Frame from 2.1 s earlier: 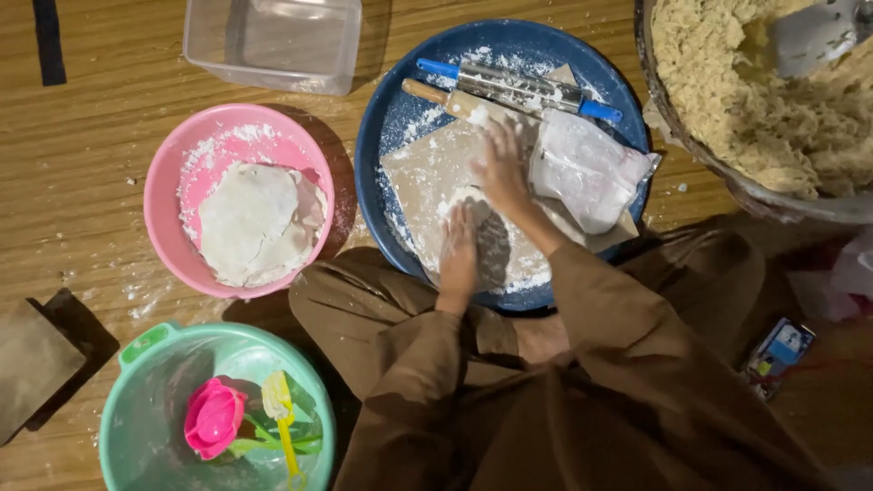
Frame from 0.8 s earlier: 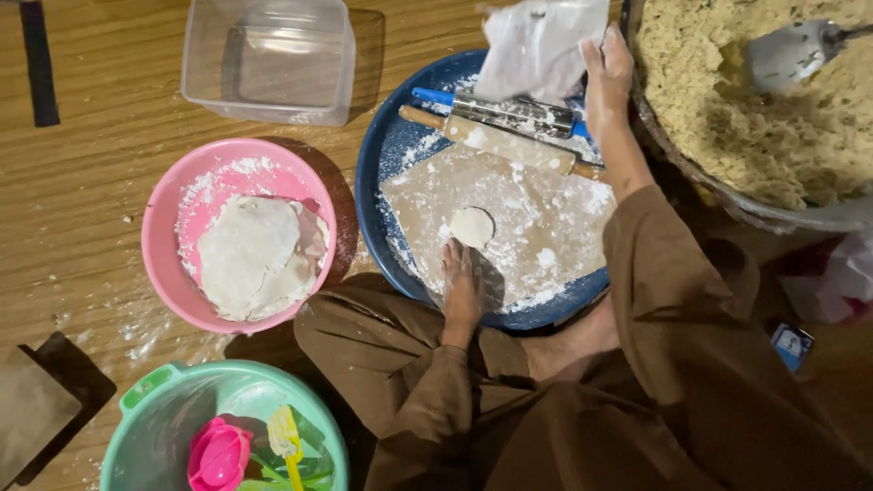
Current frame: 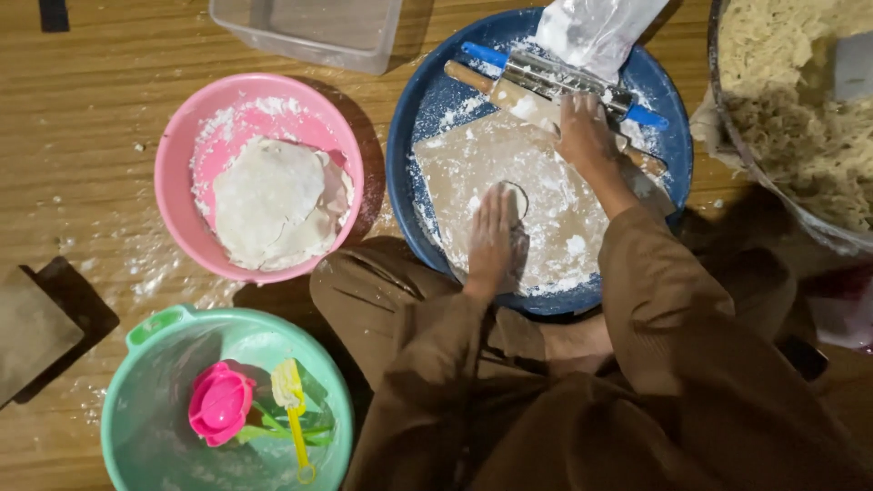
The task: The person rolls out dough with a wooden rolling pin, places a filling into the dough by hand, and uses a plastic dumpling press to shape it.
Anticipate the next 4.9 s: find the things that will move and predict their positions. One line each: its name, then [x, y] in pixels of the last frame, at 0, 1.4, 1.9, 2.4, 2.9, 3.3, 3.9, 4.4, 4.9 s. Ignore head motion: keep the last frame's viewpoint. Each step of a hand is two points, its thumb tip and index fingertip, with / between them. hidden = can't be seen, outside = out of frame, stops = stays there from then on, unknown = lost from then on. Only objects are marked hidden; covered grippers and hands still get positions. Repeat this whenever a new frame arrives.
wooden rolling pin: [554, 117] [527, 172] [520, 151] [551, 157] [601, 131] [543, 220] [523, 169] [521, 152] [514, 142]
left hand: [517, 228]/[505, 189] [522, 266]/[511, 238] [512, 245]/[484, 222] [515, 208]/[492, 205] [540, 211]/[517, 210] [525, 264]/[517, 233] [546, 274]/[520, 231] [526, 264]/[517, 231] [533, 270]/[515, 232]
right hand: [540, 135]/[566, 94] [505, 154]/[514, 124] [503, 122]/[526, 79] [539, 177]/[549, 142] [583, 163]/[603, 121] [520, 233]/[529, 196] [510, 137]/[531, 103] [514, 112]/[551, 75] [509, 120]/[540, 70]

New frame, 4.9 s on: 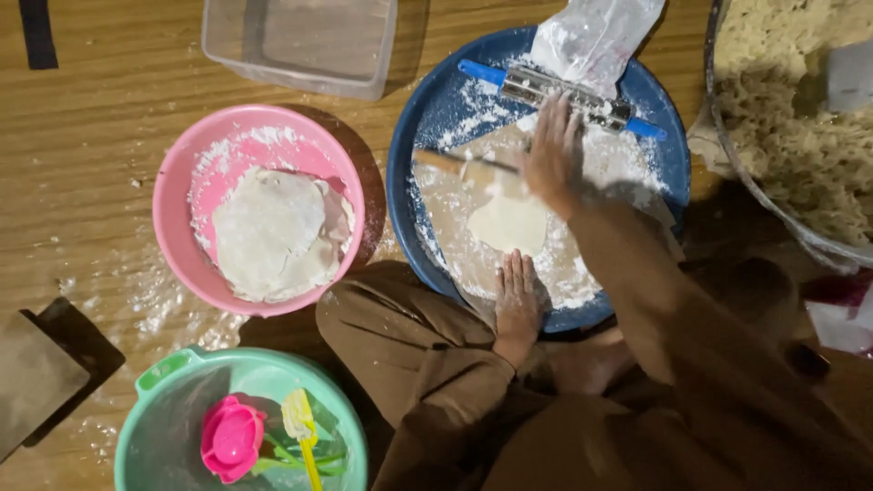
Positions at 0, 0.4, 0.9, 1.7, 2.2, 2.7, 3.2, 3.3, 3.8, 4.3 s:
wooden rolling pin: [529, 183] [535, 178] [541, 194] [653, 155] [667, 167] [660, 161] [558, 246] [558, 252] [556, 228] [555, 227]
small flattened piece of dough: [507, 222] [507, 222] [513, 223] [525, 221] [566, 230] [533, 237] stops
left hand: [545, 293]/[526, 257] [542, 292]/[528, 265] [518, 232]/[500, 199] [555, 206]/[534, 197] [588, 227]/[570, 206] [500, 234]/[483, 231] [516, 248]/[508, 218] [535, 246]/[526, 216] [540, 205]/[528, 176] [542, 211]/[526, 177]
right hand: [517, 148]/[548, 99] [524, 133]/[555, 88] [542, 216]/[556, 181] [649, 200]/[680, 178] [658, 208]/[694, 187] [667, 205]/[702, 176] [554, 259]/[562, 231] [550, 258]/[564, 234] [570, 210]/[588, 172] [564, 218]/[594, 183]

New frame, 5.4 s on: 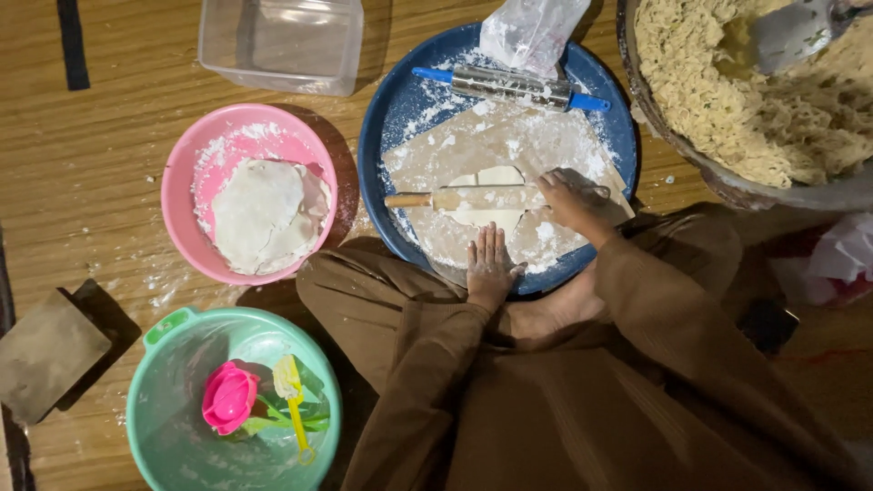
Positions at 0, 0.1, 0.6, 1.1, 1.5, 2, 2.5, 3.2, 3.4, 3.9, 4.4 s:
wooden rolling pin: [494, 198] [495, 196] [496, 188] [501, 173] [518, 148] [513, 154] [506, 170] [533, 137] [535, 138] [517, 155] [491, 188]
left hand: [527, 269]/[500, 230] [526, 269]/[501, 230] [525, 271]/[501, 231] [524, 273]/[503, 232] [462, 207]/[445, 182] [457, 192]/[450, 192] [437, 202]/[410, 190] [505, 184]/[498, 174] [505, 178]/[500, 151] [535, 235]/[509, 187] [493, 222]/[456, 194]
right hand: [540, 213]/[536, 185] [541, 207]/[537, 180] [544, 205]/[539, 180] [546, 194]/[549, 168] [556, 187]/[571, 159] [550, 192]/[561, 161] [540, 199]/[549, 169] [560, 183]/[580, 157] [562, 185]/[585, 161] [550, 193]/[568, 170] [527, 218]/[531, 189]

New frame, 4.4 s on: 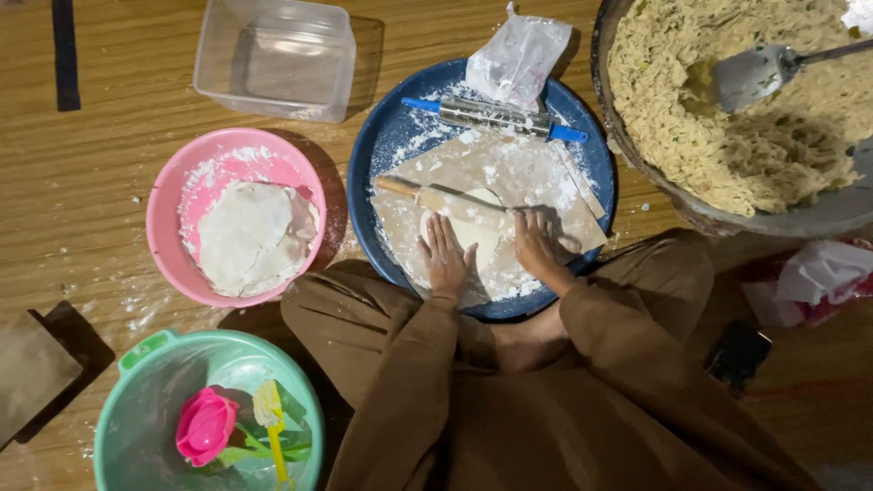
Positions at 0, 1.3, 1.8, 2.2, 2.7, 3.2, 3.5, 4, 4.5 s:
wooden rolling pin: [477, 211] [479, 195] [473, 190] [486, 157] [480, 185] [461, 228] [480, 225] [473, 224] [474, 218]
left hand: [480, 245]/[444, 217] [475, 244]/[440, 218] [475, 243]/[439, 216] [469, 250]/[427, 226] [465, 279]/[431, 247] [464, 284]/[432, 253] [463, 285]/[432, 254] [464, 286]/[436, 259] [462, 278]/[439, 256]
right hand: [513, 241]/[517, 213] [464, 190]/[485, 150] [451, 199]/[468, 153] [477, 149]/[492, 106] [480, 199]/[477, 173] [453, 241]/[449, 217] [471, 240]/[463, 220] [463, 236]/[458, 217] [432, 237]/[428, 209]

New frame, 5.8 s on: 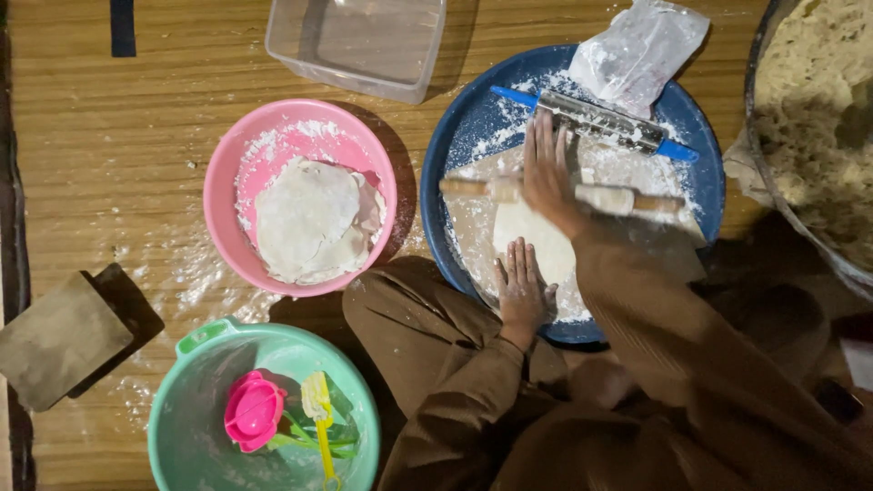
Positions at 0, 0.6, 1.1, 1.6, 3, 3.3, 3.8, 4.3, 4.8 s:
wooden rolling pin: [562, 195] [555, 204] [560, 164] [556, 230] [620, 107] [594, 136] [600, 175] [594, 160] [594, 160]
left hand: [560, 290]/[529, 246] [556, 290]/[526, 246] [556, 288]/[529, 244] [543, 301]/[515, 262] [539, 270]/[537, 271] [531, 272]/[527, 267] [539, 286]/[532, 279] [526, 274]/[520, 268] [528, 275]/[525, 265]
right hand: [500, 168]/[529, 118] [499, 187]/[523, 143] [532, 183]/[531, 150] [541, 248]/[541, 219] [611, 134]/[643, 87] [598, 176]/[607, 130] [621, 197]/[588, 168] [593, 224]/[592, 202] [578, 188]/[594, 177]

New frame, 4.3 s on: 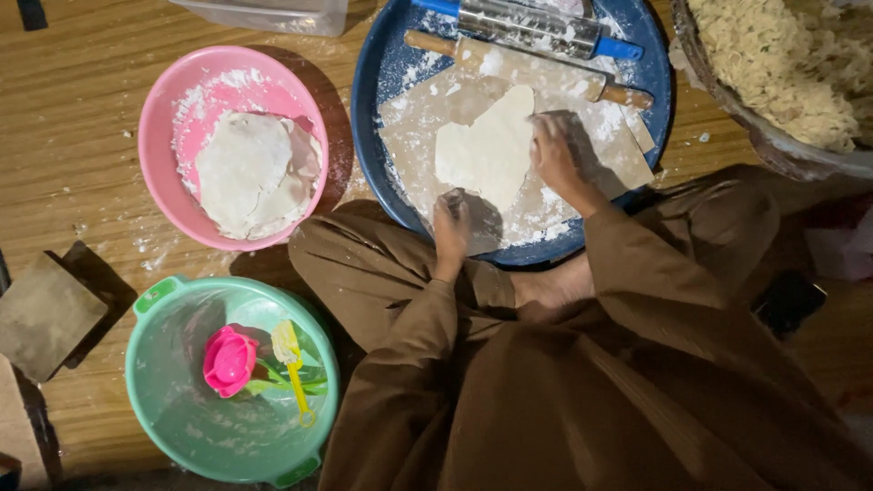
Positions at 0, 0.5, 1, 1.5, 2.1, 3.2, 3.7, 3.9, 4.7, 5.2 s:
small flattened piece of dough: [486, 151] [484, 152] [477, 153] [466, 175] [459, 191] [491, 160] [506, 160] [508, 160] [512, 161] [492, 150]
left hand: [463, 201]/[457, 196] [465, 202]/[463, 193] [463, 198]/[466, 195] [442, 191]/[462, 189] [445, 209]/[445, 207] [493, 216]/[494, 213] [465, 152]/[451, 143] [474, 145]/[463, 141] [496, 137]/[499, 106] [443, 145]/[438, 133]
right hand: [532, 141]/[528, 117] [516, 104]/[529, 89] [504, 127]/[509, 112] [447, 221]/[447, 206] [500, 196]/[487, 229] [529, 147]/[537, 134] [534, 129]/[549, 124] [541, 131]/[551, 126] [533, 115]/[543, 102] [482, 95]/[488, 81]

